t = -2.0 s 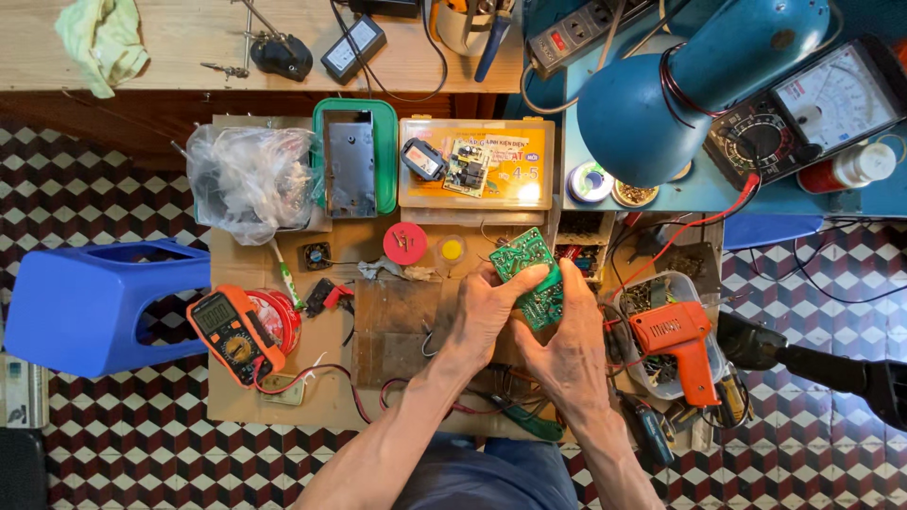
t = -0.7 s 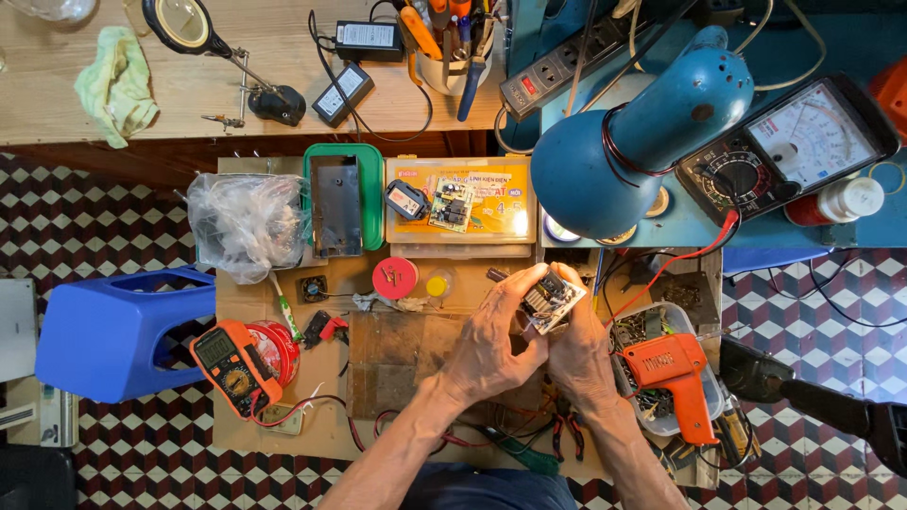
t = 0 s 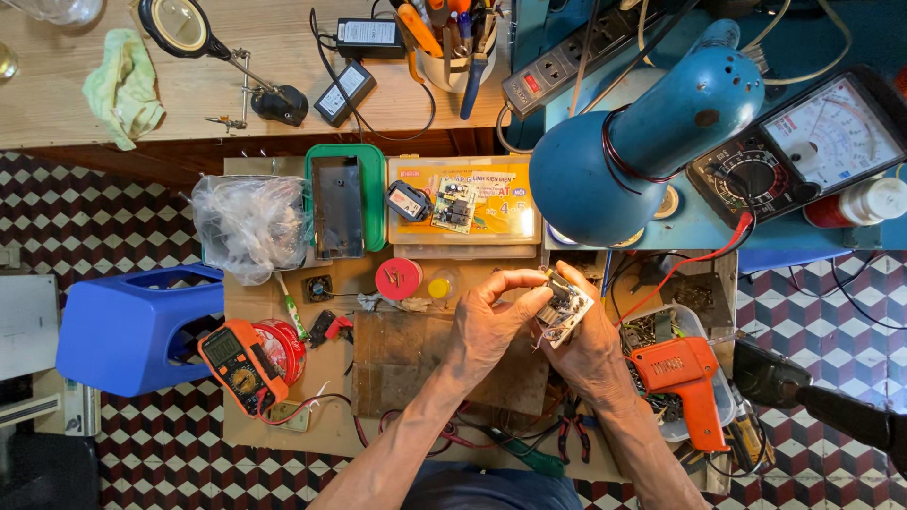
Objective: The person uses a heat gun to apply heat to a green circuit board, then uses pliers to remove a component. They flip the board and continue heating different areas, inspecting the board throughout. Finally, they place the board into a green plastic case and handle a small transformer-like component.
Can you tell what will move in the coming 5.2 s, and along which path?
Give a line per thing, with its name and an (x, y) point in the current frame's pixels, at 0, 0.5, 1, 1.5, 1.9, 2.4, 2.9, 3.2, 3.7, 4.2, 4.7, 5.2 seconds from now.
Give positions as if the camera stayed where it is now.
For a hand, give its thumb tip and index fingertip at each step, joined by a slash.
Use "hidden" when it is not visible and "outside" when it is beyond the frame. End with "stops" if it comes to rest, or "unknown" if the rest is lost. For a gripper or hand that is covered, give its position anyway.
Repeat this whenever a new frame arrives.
green circuit board: (563, 307) (565, 312) (563, 313) (561, 315) (558, 316) (557, 315) (557, 316) (556, 317) (555, 320) (553, 327) stops
left hand: (542, 297)/(546, 279) (542, 303)/(543, 288) (539, 310)/(542, 290) (535, 308)/(536, 295) (536, 311)/(536, 296) (533, 309)/(535, 297) (532, 310)/(535, 297) (532, 310)/(535, 297) (533, 313)/(535, 298) (537, 321)/(544, 296) (537, 322)/(542, 300) (535, 323)/(538, 291)
right hand: (530, 324)/(567, 265) (533, 325)/(568, 266) (536, 324)/(570, 267) (534, 330)/(567, 270) (534, 330)/(567, 271) (532, 331)/(564, 271) (530, 333)/(563, 271) (533, 332)/(563, 273) (529, 335)/(560, 274) (532, 337)/(555, 282) (532, 350)/(551, 286) (532, 346)/(552, 289)

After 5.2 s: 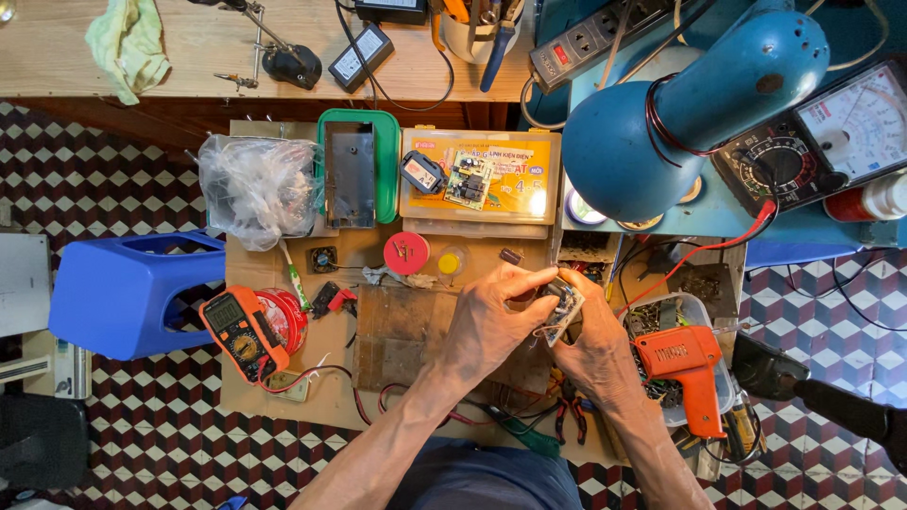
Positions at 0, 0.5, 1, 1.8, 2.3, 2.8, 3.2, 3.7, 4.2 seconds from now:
green circuit board: (560, 309) (532, 315) (521, 334) (534, 347) (544, 358) (544, 354) (538, 353) stops
orange soldering gun: (682, 358) (682, 358) (682, 358) (700, 356) (743, 362) (816, 307) (759, 284) (746, 285) (747, 282)
left hand: (550, 302)/(554, 270) (524, 319)/(512, 273) (515, 336)/(508, 292) (516, 340)/(512, 292) (522, 349)/(521, 296) (520, 346)/(518, 291) (514, 344)/(513, 292) stops
right hand: (543, 326)/(567, 269) (535, 343)/(547, 278) (537, 370)/(539, 302) (713, 388)/(767, 375) (741, 406)/(802, 377) (749, 323)/(761, 302) (695, 298)/(716, 286) (684, 297)/(706, 286) (684, 294)/(709, 280)

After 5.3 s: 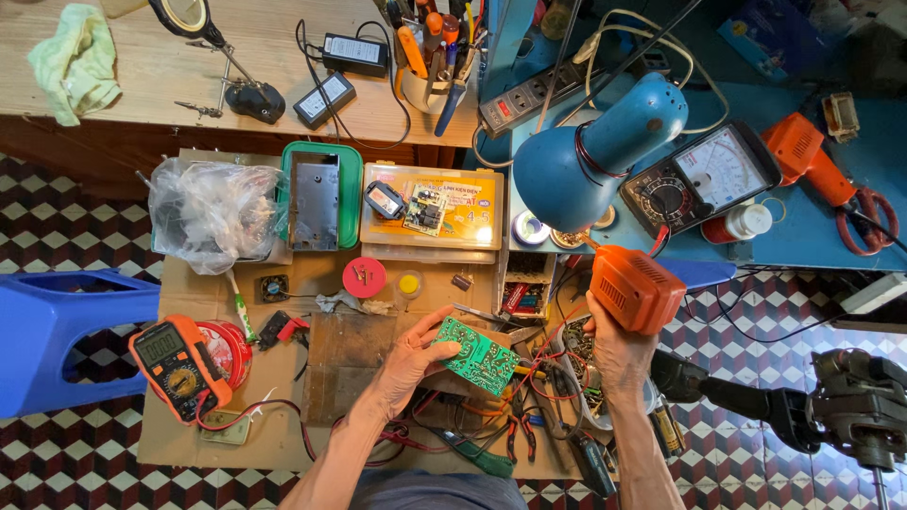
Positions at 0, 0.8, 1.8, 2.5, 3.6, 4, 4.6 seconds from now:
orange soldering gun: (633, 290) (565, 394) (552, 389) stops
right hand: (593, 296)/(612, 279) (519, 415)/(537, 387) (509, 410)/(527, 384) (510, 409)/(531, 378) (512, 413)/(525, 388) (510, 415)/(523, 397) (513, 411)/(533, 380)

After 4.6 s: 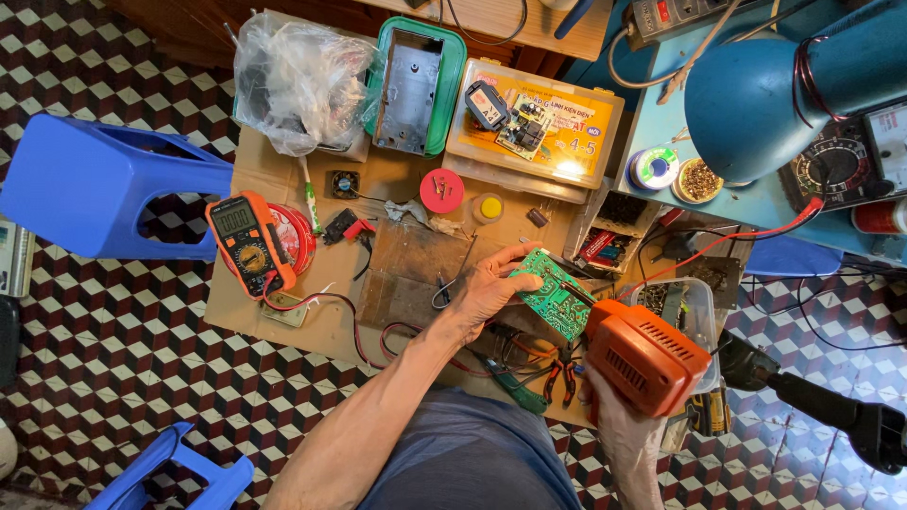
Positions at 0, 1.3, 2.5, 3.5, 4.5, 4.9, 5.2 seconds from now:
green circuit board: (553, 295) (551, 296) (548, 298) (579, 305) (591, 295) (568, 277) (566, 289)
orange soldering gun: (643, 358) (640, 358) (642, 356) (708, 385) (713, 375) (741, 389) (739, 404)
left hand: (537, 283)/(541, 246) (536, 286)/(543, 249) (535, 286)/(541, 250) (567, 330)/(600, 266) (570, 320)/(581, 271) (558, 275)/(531, 226) (550, 276)/(534, 243)
right hand: (590, 366)/(619, 340) (587, 367)/(606, 345) (590, 366)/(608, 346) (654, 369)/(663, 355) (661, 359)/(670, 345) (690, 371)/(697, 359) (677, 386)/(723, 373)

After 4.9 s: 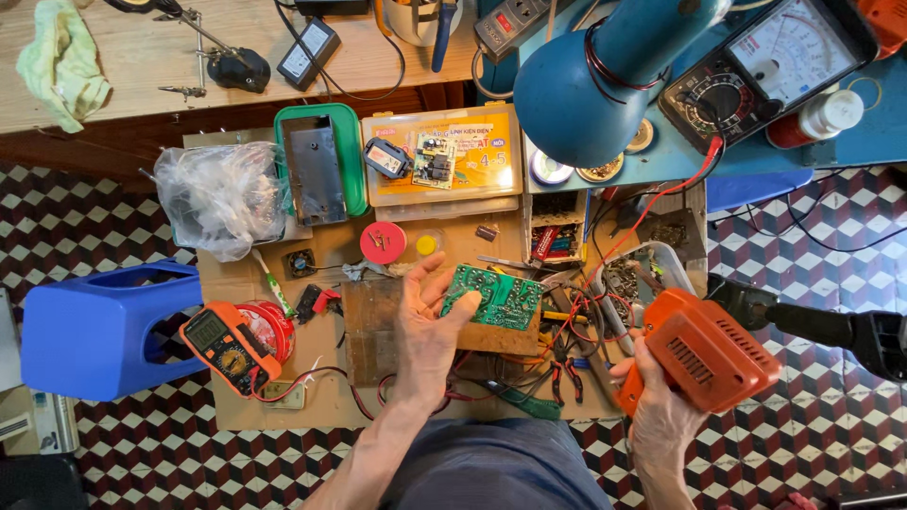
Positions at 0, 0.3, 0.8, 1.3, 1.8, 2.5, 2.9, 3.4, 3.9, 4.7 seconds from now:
green circuit board: (492, 297) (503, 305) (509, 312) (492, 321) (515, 336) (536, 437) (525, 456) (498, 435) (512, 416) (516, 415)
orange soldering gun: (701, 351) (707, 367) (732, 374) (680, 304) (662, 286) (666, 297) stops
left hand: (478, 301)/(446, 258) (478, 299)/(463, 268) (480, 304)/(474, 277) (471, 315)/(458, 283) (496, 330)/(477, 290) (523, 475)/(535, 464) (503, 508)/outside (464, 472)/(448, 466) (451, 446)/(455, 409) (462, 442)/(463, 410)
right hand: (649, 347)/(655, 332) (644, 364)/(684, 338) (706, 375)/(755, 353) (693, 339)/(730, 312) (663, 309)/(699, 286) (576, 402)/(537, 388) (578, 423)/(547, 399) (536, 426)/(545, 373) (531, 438)/(567, 365) (526, 448)/(572, 369)

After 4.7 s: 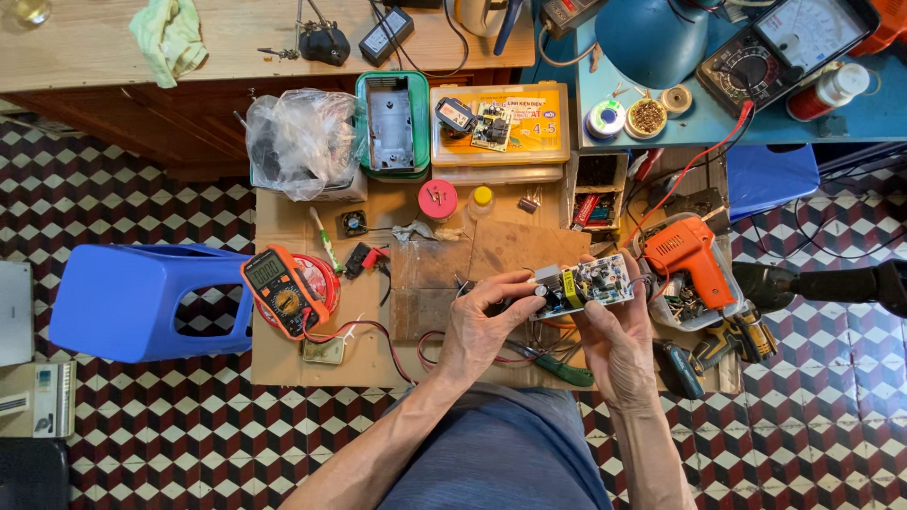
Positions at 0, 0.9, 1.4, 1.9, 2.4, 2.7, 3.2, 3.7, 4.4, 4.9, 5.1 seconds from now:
green circuit board: (582, 286) (572, 278) (608, 265) (582, 210) (562, 206) (557, 213) (540, 241) stops
orange soldering gun: (683, 248) (683, 248) (683, 248) (683, 248) (672, 251) (730, 239) (718, 175) (707, 175) stops
left hand: (537, 307)/(535, 289) (572, 343)/(545, 261) (599, 319)/(587, 219) (590, 213)/(586, 201) (571, 198)/(571, 197) (568, 200)/(561, 202) (549, 233)/(548, 235) (549, 237)/(549, 235) stops
right hand: (593, 308)/(626, 254) (619, 284)/(602, 271) (650, 276)/(604, 268) (710, 281)/(720, 282) (683, 284)/(703, 257) (715, 274)/(748, 254) (671, 180)/(686, 168) (662, 182)/(673, 175) (653, 184)/(677, 167) (657, 183)/(673, 174) (656, 180)/(669, 170)

